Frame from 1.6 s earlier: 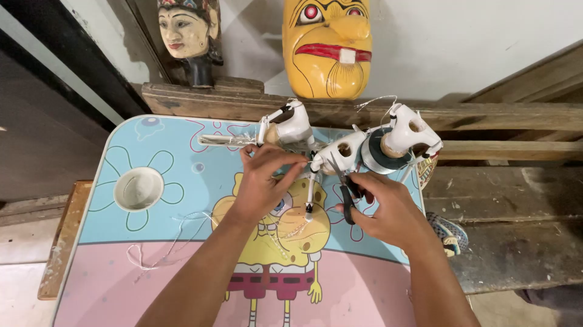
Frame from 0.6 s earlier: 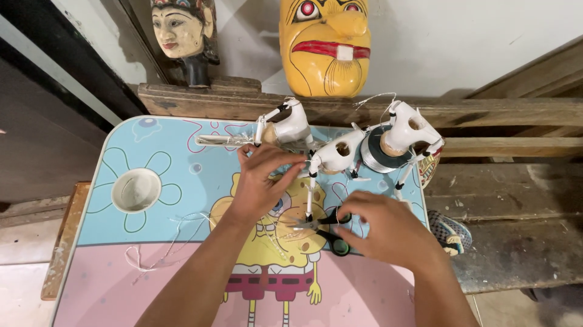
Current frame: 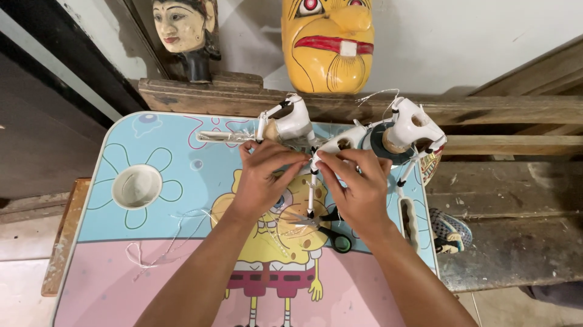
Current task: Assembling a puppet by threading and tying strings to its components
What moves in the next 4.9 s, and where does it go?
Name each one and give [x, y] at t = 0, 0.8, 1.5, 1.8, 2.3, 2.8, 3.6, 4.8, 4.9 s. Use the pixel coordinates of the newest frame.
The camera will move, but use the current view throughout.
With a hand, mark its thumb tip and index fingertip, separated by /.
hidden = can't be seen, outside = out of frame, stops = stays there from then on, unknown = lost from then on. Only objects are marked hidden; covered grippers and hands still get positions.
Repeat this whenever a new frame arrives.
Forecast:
white puppet torso with jointed arms: [340, 148] [339, 146] [334, 151] [335, 151] [337, 146] [336, 144] [337, 134] stops
white puppet torso on a round dark base: [412, 126] [412, 126] [412, 126] [412, 126] [412, 126] [412, 126] [412, 126] [393, 163] [392, 163]
left hand: [302, 158]/[309, 157] [304, 162]/[308, 162] [285, 165]/[298, 144] [280, 163]/[292, 143] [281, 164]/[292, 144] [282, 164]/[296, 151] stops
right hand: [320, 161]/[319, 152] [327, 159]/[324, 164] [340, 171]/[353, 133] [326, 166]/[348, 136] [334, 166]/[362, 134] [332, 171]/[362, 134] [343, 166]/[375, 128] [393, 202]/[398, 154] [410, 205]/[409, 157]

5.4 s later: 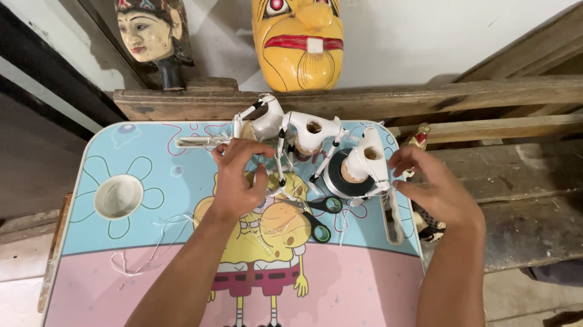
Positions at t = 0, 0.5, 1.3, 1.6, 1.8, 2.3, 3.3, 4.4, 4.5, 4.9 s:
white puppet torso on a round dark base: [366, 158] [364, 162] [370, 141] [373, 150] [372, 150] [372, 151] [367, 148] [375, 153] stops
left hand: [262, 168]/[274, 156] [263, 169]/[275, 161] [263, 175]/[275, 168] [266, 177]/[278, 170] [268, 178]/[279, 171] [268, 179]/[281, 174] [305, 197]/[310, 192] [319, 200]/[339, 198] [315, 200]/[338, 198] [312, 197]/[339, 193]
right hand: [398, 187]/[388, 159] [353, 220]/[368, 150] [393, 197]/[384, 177] [368, 207]/[364, 204] [356, 210]/[354, 219] [368, 210]/[360, 213] [363, 197]/[354, 191] [349, 235]/[333, 212] [346, 235]/[331, 212] [343, 227]/[333, 213]

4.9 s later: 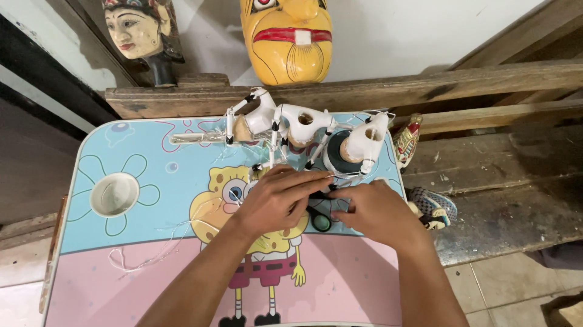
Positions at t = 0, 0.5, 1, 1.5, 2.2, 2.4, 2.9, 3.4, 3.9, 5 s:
black scissors with green-lined handles: [317, 212] [319, 216] [321, 207] [324, 220] [315, 226] [323, 221] [377, 223] [381, 213] [379, 206] [379, 200]
left hand: [304, 187]/[331, 182] [301, 201]/[331, 181] [312, 215]/[334, 176] [311, 206]/[332, 173] [308, 183]/[322, 187] [307, 181]/[323, 182] [311, 183]/[317, 184] [312, 186]/[320, 184] stops
right hand: [337, 216]/[327, 203] [334, 207]/[332, 208] [340, 204]/[338, 207] [337, 204]/[337, 204] [333, 233]/[317, 214] [341, 221]/[320, 210] [390, 240]/[364, 211] [382, 232]/[370, 206] [379, 227]/[371, 205] [376, 216]/[369, 207]

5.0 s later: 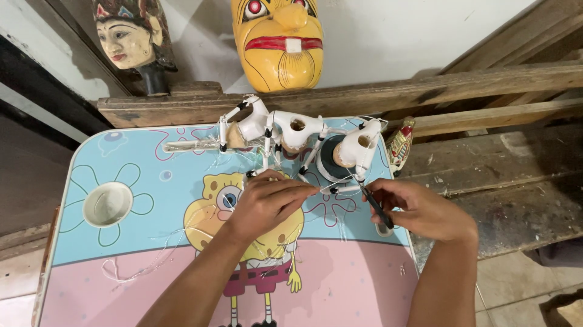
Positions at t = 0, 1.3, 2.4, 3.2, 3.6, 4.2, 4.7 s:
black scissors with green-lined handles: [373, 203] [376, 211] [362, 217] stops
white puppet torso on a round dark base: [358, 147] [361, 150] [368, 148] stops
left hand: [304, 190]/[317, 191] [308, 198]/[318, 195] [366, 183]/[354, 162] [371, 166]/[366, 159] [369, 167]/[365, 159] [366, 175]/[367, 151] [360, 173]/[359, 174]
right hand: [371, 219]/[364, 211] [371, 231]/[367, 219] [370, 229]/[362, 208] [369, 192]/[375, 178] [375, 185]/[374, 182] stops

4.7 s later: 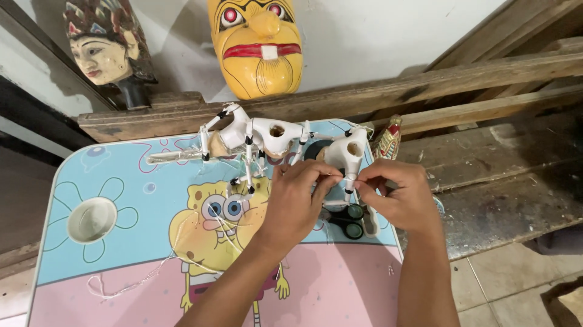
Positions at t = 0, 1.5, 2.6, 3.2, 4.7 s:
black scissors with green-lined handles: [344, 219] [346, 221] [361, 220] [364, 216] [361, 210]
left hand: [339, 176]/[338, 177] [334, 188]/[332, 186] [331, 188]/[330, 184] [329, 187]/[327, 184] [332, 188]/[333, 186]
right hand: [357, 186]/[358, 184] [361, 230]/[345, 210] [371, 230]/[356, 226] [375, 231]/[361, 228] [361, 230]/[354, 223]

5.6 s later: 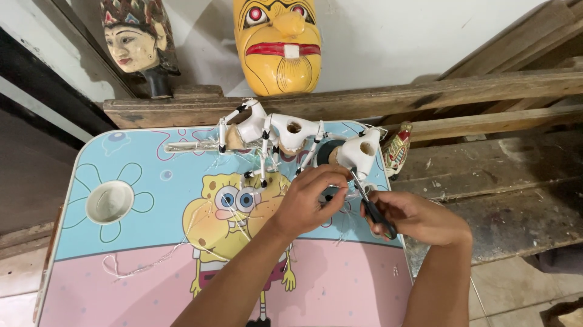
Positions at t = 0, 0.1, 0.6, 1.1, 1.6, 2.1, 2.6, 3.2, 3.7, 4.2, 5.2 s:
black scissors with green-lined handles: [372, 207] [372, 206] [374, 222] [363, 219] [361, 222] [356, 222] stops
left hand: [346, 187]/[347, 185] [345, 186]/[347, 186] [329, 182]/[325, 193] [343, 180]/[348, 170] [360, 181]/[367, 177] [365, 173]/[366, 174] [360, 175]/[359, 180] [360, 178]/[359, 178] [356, 179]/[357, 179] [320, 178]/[336, 181] [346, 187]/[341, 193]
right hand: [371, 226]/[367, 224] [372, 226]/[367, 226] [367, 235]/[363, 224] [375, 229]/[361, 208] [372, 229]/[361, 212] [362, 226]/[359, 216] [375, 186]/[376, 178] [373, 188]/[371, 186] [372, 190]/[367, 187] [376, 188]/[370, 181] [363, 192]/[361, 188]

